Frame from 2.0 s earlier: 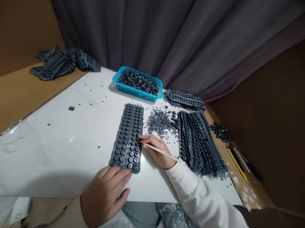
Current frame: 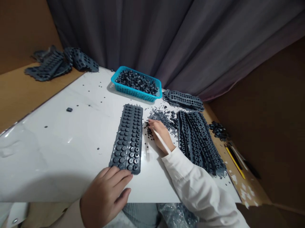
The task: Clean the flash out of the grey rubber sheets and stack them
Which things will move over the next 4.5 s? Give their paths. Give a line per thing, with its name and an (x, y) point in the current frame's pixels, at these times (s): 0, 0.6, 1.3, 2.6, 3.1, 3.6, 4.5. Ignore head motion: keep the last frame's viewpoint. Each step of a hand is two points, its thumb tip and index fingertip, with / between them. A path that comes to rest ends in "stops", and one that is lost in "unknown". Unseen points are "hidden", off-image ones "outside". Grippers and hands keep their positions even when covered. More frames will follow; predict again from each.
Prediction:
thin white stick tool: (161, 141) (158, 143) (156, 132) (154, 132) (154, 123) (154, 126) (158, 117)
right hand: (150, 127)/(146, 127) (143, 132)/(140, 132) (143, 128)/(141, 127) (145, 121)/(141, 120) (145, 120)/(142, 120) (146, 116)/(142, 114) (147, 111)/(145, 111)

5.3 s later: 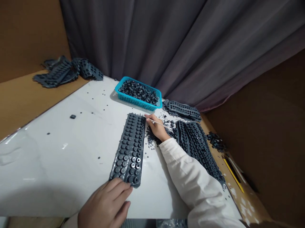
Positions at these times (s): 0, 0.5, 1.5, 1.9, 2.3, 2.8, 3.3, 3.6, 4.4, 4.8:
thin white stick tool: (155, 122) (157, 125) (157, 172) (162, 213) (164, 221) (164, 217) (164, 223) outside (155, 220) (153, 219)
left hand: (127, 196)/(138, 189) (126, 195)/(137, 190) (126, 199)/(134, 190) (126, 200)/(134, 193) (126, 200)/(133, 194) (125, 200)/(134, 194) (125, 201)/(134, 195) (125, 198)/(135, 195) (128, 207)/(131, 195) (128, 206)/(131, 195)
right hand: (148, 119)/(146, 119) (146, 121)/(145, 122) (145, 167)/(142, 167) (138, 197)/(135, 194) (137, 194)/(135, 192) (136, 196)/(135, 191) (136, 195)/(134, 193) (137, 192)/(135, 192) (139, 197)/(129, 189) (140, 196)/(130, 189)

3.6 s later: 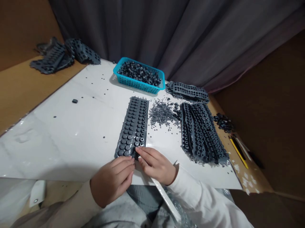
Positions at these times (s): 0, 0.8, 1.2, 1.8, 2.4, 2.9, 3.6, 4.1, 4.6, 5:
thin white stick tool: (162, 192) (157, 186) (155, 185) (171, 171) (162, 183) (166, 183) (162, 191) (164, 185) (167, 171) (169, 165)
left hand: (130, 170)/(138, 168) (133, 176)/(135, 168) (133, 176)/(135, 168) (131, 175)/(138, 167) stops
right hand: (141, 165)/(139, 165) (143, 169)/(133, 163) (143, 168)/(134, 163) (146, 159)/(143, 156) (141, 166)/(138, 167) (144, 159)/(140, 158) (140, 166)/(138, 166) (145, 157)/(139, 156) (143, 166)/(139, 164) (143, 163)/(140, 160)

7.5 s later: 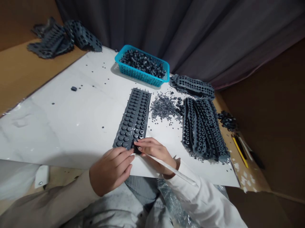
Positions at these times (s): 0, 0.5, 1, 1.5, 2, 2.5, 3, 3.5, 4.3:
thin white stick tool: (168, 167) (172, 162) (186, 162) (173, 153) (164, 171) (165, 158) (166, 157) (169, 138) (165, 152)
left hand: (130, 163)/(135, 157) (128, 158)/(133, 151) (127, 153)/(133, 146) (130, 162)/(136, 156) stops
right hand: (143, 155)/(138, 155) (145, 156)/(140, 154) (153, 155)/(148, 154) (149, 144)/(146, 143) (140, 152)/(138, 150) (149, 133)/(145, 132) (141, 145)/(140, 144) (157, 124)/(153, 122) (142, 139)/(140, 138)

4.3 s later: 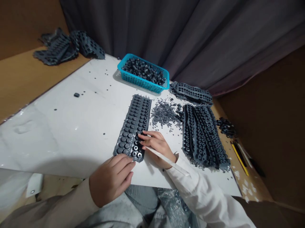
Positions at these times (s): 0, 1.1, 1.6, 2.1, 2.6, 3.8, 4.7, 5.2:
thin white stick tool: (166, 160) (168, 155) (170, 148) (169, 150) (169, 149) (169, 150) (158, 162) (163, 147)
left hand: (130, 171)/(137, 165) (131, 169)/(136, 165) (133, 142)/(134, 141) (135, 141)/(136, 142) (137, 137)/(135, 141) (135, 140)/(135, 140) (135, 147)/(135, 134) (135, 147)/(135, 134)
right hand: (143, 146)/(141, 146) (144, 150)/(142, 148) (146, 143)/(144, 142) (146, 146)/(146, 146) (147, 145)/(147, 144) (151, 141)/(150, 138) (146, 138)/(142, 139) (145, 136)/(144, 135)

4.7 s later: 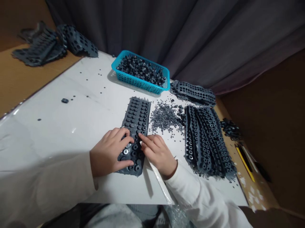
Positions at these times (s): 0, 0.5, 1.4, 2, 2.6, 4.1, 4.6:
thin white stick tool: (158, 177) (164, 160) (166, 157) (160, 167) (163, 156) (160, 167) (155, 169)
left hand: (132, 158)/(133, 144) (133, 159)/(133, 144) (133, 159)/(133, 144) (132, 158)/(137, 138) (131, 157)/(136, 139) (133, 157)/(137, 138) (132, 157)/(137, 137)
right hand: (144, 148)/(140, 149) (143, 146)/(143, 145) (144, 146)/(144, 145) (144, 144)/(141, 144) (153, 135)/(149, 134) (144, 144)/(141, 144) (143, 143)/(140, 141)

